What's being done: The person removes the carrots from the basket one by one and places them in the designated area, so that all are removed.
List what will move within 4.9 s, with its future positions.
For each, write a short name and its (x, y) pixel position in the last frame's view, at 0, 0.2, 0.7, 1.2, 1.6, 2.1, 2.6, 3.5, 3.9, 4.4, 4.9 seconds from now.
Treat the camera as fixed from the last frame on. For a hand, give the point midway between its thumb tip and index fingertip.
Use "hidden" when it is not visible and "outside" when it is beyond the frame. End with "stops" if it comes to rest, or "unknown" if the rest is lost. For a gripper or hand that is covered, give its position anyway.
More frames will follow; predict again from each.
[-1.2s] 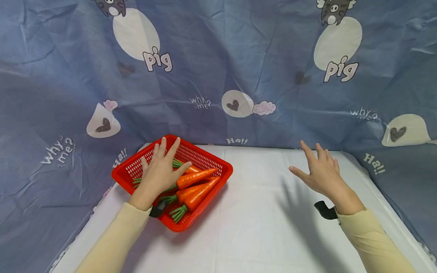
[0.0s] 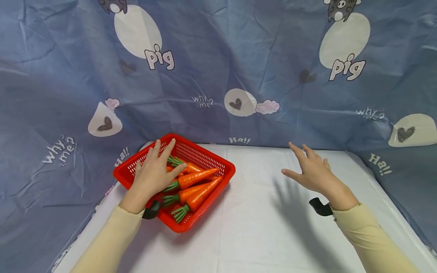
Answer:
left hand: (176, 152) (170, 153) (152, 158) (134, 170) (130, 177) (130, 185) (129, 188) stops
right hand: (281, 157) (275, 156) (254, 160) (234, 163) (222, 165) (213, 166) (204, 170) (191, 173) (189, 175) (191, 176) (193, 175)

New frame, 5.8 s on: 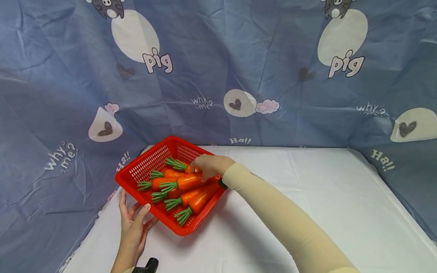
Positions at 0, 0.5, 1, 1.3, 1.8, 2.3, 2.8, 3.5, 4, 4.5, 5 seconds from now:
orange carrot with green top: (195, 181) (197, 172) (208, 158) (218, 153) (243, 149) (261, 160) (266, 166) (268, 171) (267, 171) stops
right hand: (192, 178) (196, 170) (208, 161) (218, 156) (241, 153) (258, 162) (263, 170) (265, 176) (263, 176) (261, 178) (260, 178)

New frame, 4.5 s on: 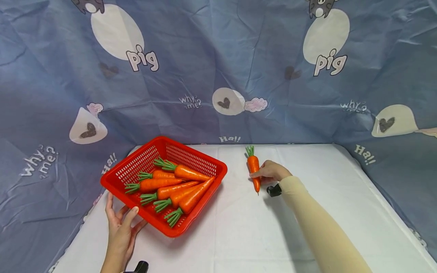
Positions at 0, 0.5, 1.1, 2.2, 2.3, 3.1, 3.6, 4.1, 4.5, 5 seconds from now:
right hand: (250, 175) (250, 175) (251, 170) (223, 159) (220, 159) (202, 168) (193, 181) (190, 193) stops

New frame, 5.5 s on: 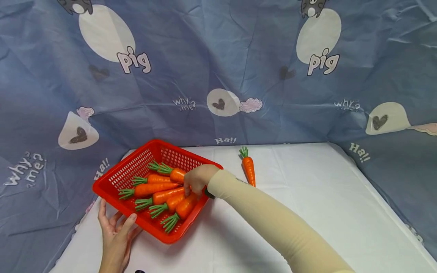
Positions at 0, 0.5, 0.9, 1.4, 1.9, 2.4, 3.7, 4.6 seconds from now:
orange carrot with green top: (188, 202) (189, 202) (190, 198) (199, 186) (209, 170) (221, 157) (245, 149) (258, 153)
right hand: (188, 198) (189, 197) (191, 194) (199, 181) (208, 170) (219, 158) (242, 151) (254, 155)

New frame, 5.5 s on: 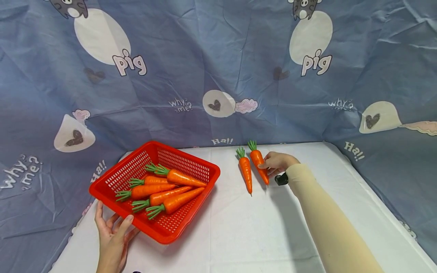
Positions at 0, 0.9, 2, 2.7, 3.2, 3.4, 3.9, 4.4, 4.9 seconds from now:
orange carrot with green top: (259, 163) (258, 169) (256, 171) (251, 168) stops
right hand: (256, 165) (256, 172) (253, 176) (258, 168) (246, 160) (236, 160) (218, 162) (208, 162) (202, 162)

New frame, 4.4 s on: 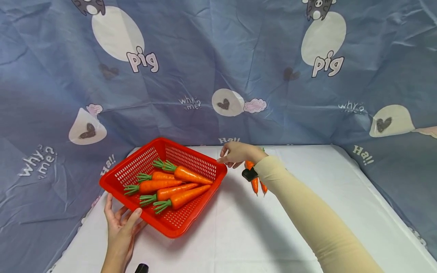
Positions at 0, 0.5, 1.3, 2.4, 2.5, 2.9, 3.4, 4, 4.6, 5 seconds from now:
right hand: (216, 160) (210, 160) (199, 163) (184, 171) (183, 171) (181, 172) (182, 176) (185, 179) (184, 176) (182, 172)

